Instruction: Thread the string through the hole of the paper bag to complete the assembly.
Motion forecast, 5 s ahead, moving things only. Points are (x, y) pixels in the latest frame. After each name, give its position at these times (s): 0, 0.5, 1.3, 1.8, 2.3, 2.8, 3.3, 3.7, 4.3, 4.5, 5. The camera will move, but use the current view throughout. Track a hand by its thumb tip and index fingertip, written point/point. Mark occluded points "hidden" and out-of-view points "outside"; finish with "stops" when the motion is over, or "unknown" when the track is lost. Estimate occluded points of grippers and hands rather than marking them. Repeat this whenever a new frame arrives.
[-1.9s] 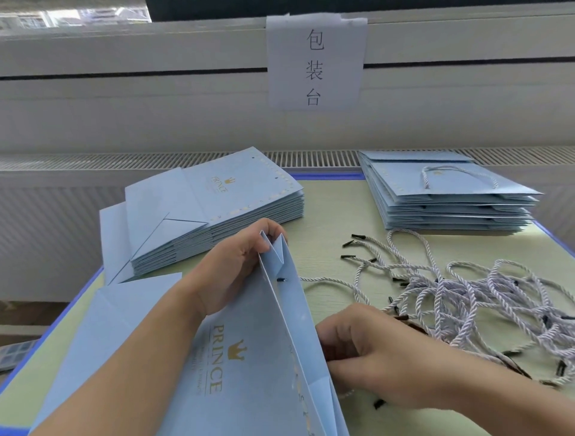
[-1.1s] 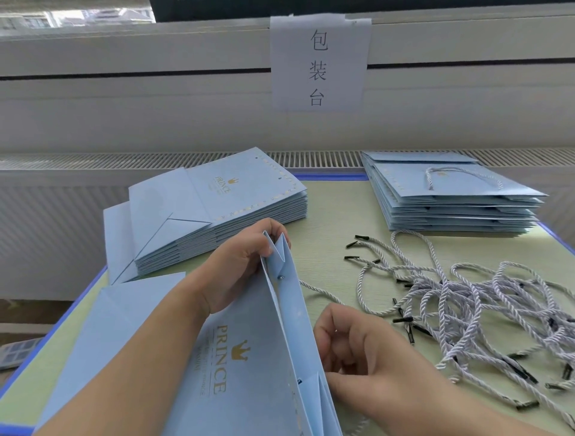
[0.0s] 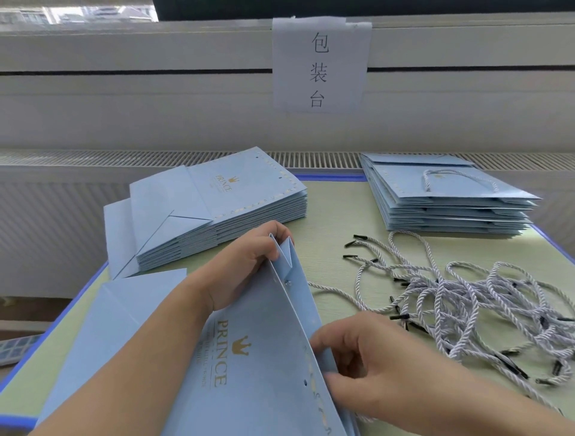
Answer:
light blue paper bag: (208, 360) (208, 361) (205, 362) (205, 363) (205, 361) (206, 362) (214, 329) (139, 335) (243, 369) (244, 365) (249, 376)
white twisted cord with black tips: (361, 306) (367, 315) (371, 337) (358, 275) (383, 269) (372, 329) (376, 290) (381, 241) (339, 337) (347, 297) (255, 338)
left hand: (276, 261)/(290, 251) (276, 261)/(290, 251) (274, 261)/(291, 249) (271, 258)/(289, 245) (275, 259)/(291, 251) (309, 253)/(298, 252) (338, 163)/(285, 160) (367, 274)/(323, 282) (312, 251)/(313, 242) (279, 226)/(297, 231) (280, 211)/(295, 224)
right hand: (308, 369)/(283, 373) (305, 361)/(280, 356) (328, 284)/(309, 264) (333, 272)/(308, 237) (360, 259)/(347, 246) (314, 259)/(317, 251) (330, 246)/(311, 247) (356, 254)/(332, 252) (388, 339)/(335, 341) (364, 284)/(342, 301) (316, 307)/(283, 312)

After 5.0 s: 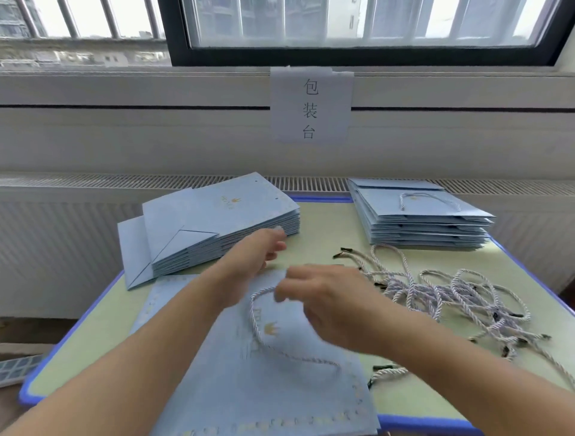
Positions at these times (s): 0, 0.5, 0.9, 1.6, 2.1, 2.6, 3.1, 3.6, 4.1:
light blue paper bag: (252, 360) (237, 349) (241, 339) stops
white twisted cord with black tips: (256, 328) (271, 352) (265, 347) (259, 348) stops
white twisted cord with black tips: hidden hidden (388, 303) (389, 298) (392, 329) (397, 326) (394, 329) (396, 330) (393, 337)
left hand: (277, 225)/(290, 237) (345, 268)/(318, 261) (330, 263)/(317, 263) (306, 266)/(303, 258) (306, 267)/(304, 258) (305, 265)/(303, 256) (302, 266)/(302, 257) (298, 273)/(310, 259) (302, 273)/(314, 259)
right hand: (307, 303)/(280, 307) (339, 260)/(354, 270) (352, 259)/(356, 264) (337, 265)/(331, 260) (315, 280)/(312, 289) (312, 278)/(308, 291) (309, 280)/(303, 293) (308, 283)/(303, 295) (313, 293)/(303, 280)

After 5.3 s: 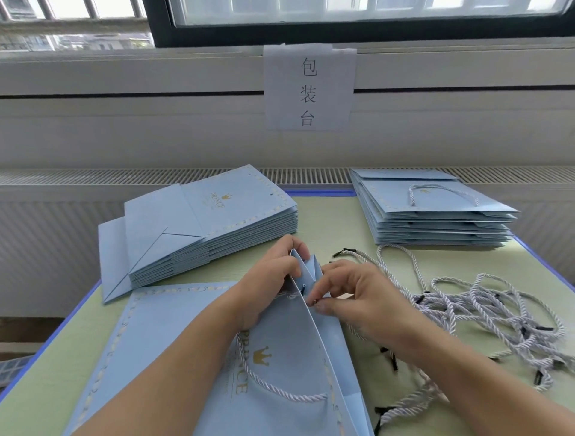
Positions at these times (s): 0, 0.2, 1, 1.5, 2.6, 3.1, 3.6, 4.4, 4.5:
white twisted cord with black tips: (249, 372) (248, 373) (249, 374) (245, 368) (241, 356) (241, 357) (242, 356) (248, 338) (249, 337)
white twisted cord with black tips: (359, 335) (381, 326) (401, 232) (395, 263) (363, 298) (333, 288) (370, 308) (379, 312) (381, 313)
left hand: (297, 277)/(309, 262) (297, 276)/(309, 263) (296, 276)/(309, 264) (288, 273)/(301, 259) (273, 264)/(284, 243) (274, 264)/(285, 244) (278, 269)/(286, 248) (271, 272)/(284, 248) (271, 271)/(284, 247)
right hand: (308, 304)/(304, 305) (328, 302)/(319, 272) (480, 184)/(464, 175) (424, 204)/(417, 205) (318, 351)/(295, 357) (314, 354)/(309, 332) (323, 357)/(316, 363) (320, 360)/(287, 358) (322, 360)/(293, 357)

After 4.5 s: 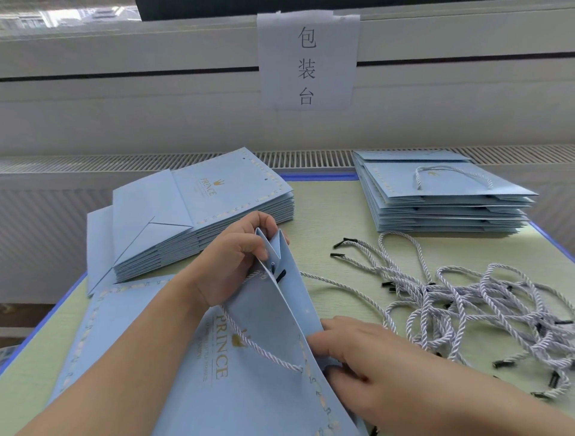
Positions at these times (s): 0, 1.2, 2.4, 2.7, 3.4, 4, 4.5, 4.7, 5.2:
light blue paper bag: (207, 357) (205, 356) (197, 363) (193, 360) (194, 362) stops
white twisted cord with black tips: (237, 333) (237, 334) (232, 358) (229, 351) stops
white twisted cord with black tips: (379, 308) (355, 299) (363, 308) (339, 308) (373, 307) (335, 295) (361, 383) (374, 357) (388, 266)
left hand: (262, 263)/(276, 237) (256, 263)/(269, 229) (279, 280)/(302, 289) (278, 279)/(301, 288) (282, 277)/(290, 278) (284, 278)/(292, 278) (265, 272)/(269, 255) (265, 271)/(267, 254) (274, 275)/(288, 250)
right hand: (313, 360)/(284, 355) (305, 347)/(276, 353) (294, 362)/(287, 394) (322, 372)/(292, 366) (295, 361)/(279, 369) (305, 358)/(306, 350) (317, 279)/(297, 233) (293, 290)/(282, 240) (368, 271)/(348, 243)

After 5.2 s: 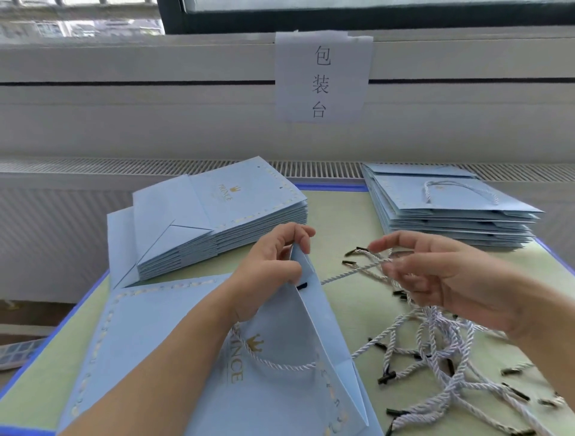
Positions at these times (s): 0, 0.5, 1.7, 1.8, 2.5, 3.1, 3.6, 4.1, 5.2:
light blue paper bag: (220, 360) (220, 353) (414, 269) (435, 274) (460, 157) (462, 125) (447, 183) (456, 186) (451, 187)
white twisted cord with black tips: (250, 352) (252, 336) hidden hidden (455, 238) hidden hidden hidden hidden
white twisted cord with black tips: (402, 274) (403, 288) (510, 334) (514, 321) (466, 132) (466, 115) (447, 178) (456, 180) (456, 181)
left hand: (293, 278)/(307, 255) (322, 233)/(316, 241) (338, 235)/(353, 223) (343, 234)/(359, 221) (376, 158)/(379, 159) (408, 129)/(403, 122) (395, 180)/(370, 177) (400, 177)/(374, 164) (265, 209)/(276, 191)
right hand: (383, 277)/(363, 251) (362, 254)/(359, 261) (481, 335)/(404, 264) (478, 301)/(438, 279) outside (521, 161)/(518, 156) (501, 198)/(499, 195) (516, 191)/(512, 186) (335, 169)/(313, 202)

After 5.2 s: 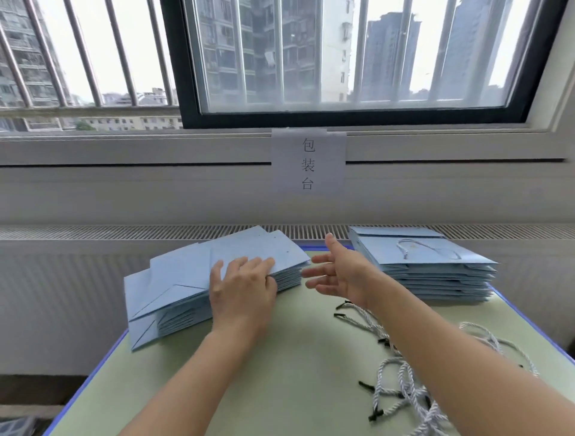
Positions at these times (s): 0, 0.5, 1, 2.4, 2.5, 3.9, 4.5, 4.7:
light blue paper bag: (220, 270) (265, 326) (236, 409) (225, 411) (223, 411) stops
white twisted cord with black tips: hidden hidden hidden (390, 300) (390, 300) (378, 318) stops
left hand: (268, 270)/(276, 255) (334, 262)/(310, 228) (326, 310)/(305, 325) (307, 309)/(300, 322) (304, 312)/(306, 324) (295, 325)/(316, 315) (287, 321)/(300, 302) (290, 321)/(301, 304)
right hand: (322, 236)/(307, 262) (357, 319)/(341, 286) (357, 347)/(355, 336) (328, 343)/(331, 351) (323, 343)/(330, 353) (309, 340)/(308, 334) (308, 342)/(294, 330) (301, 344)/(291, 346)

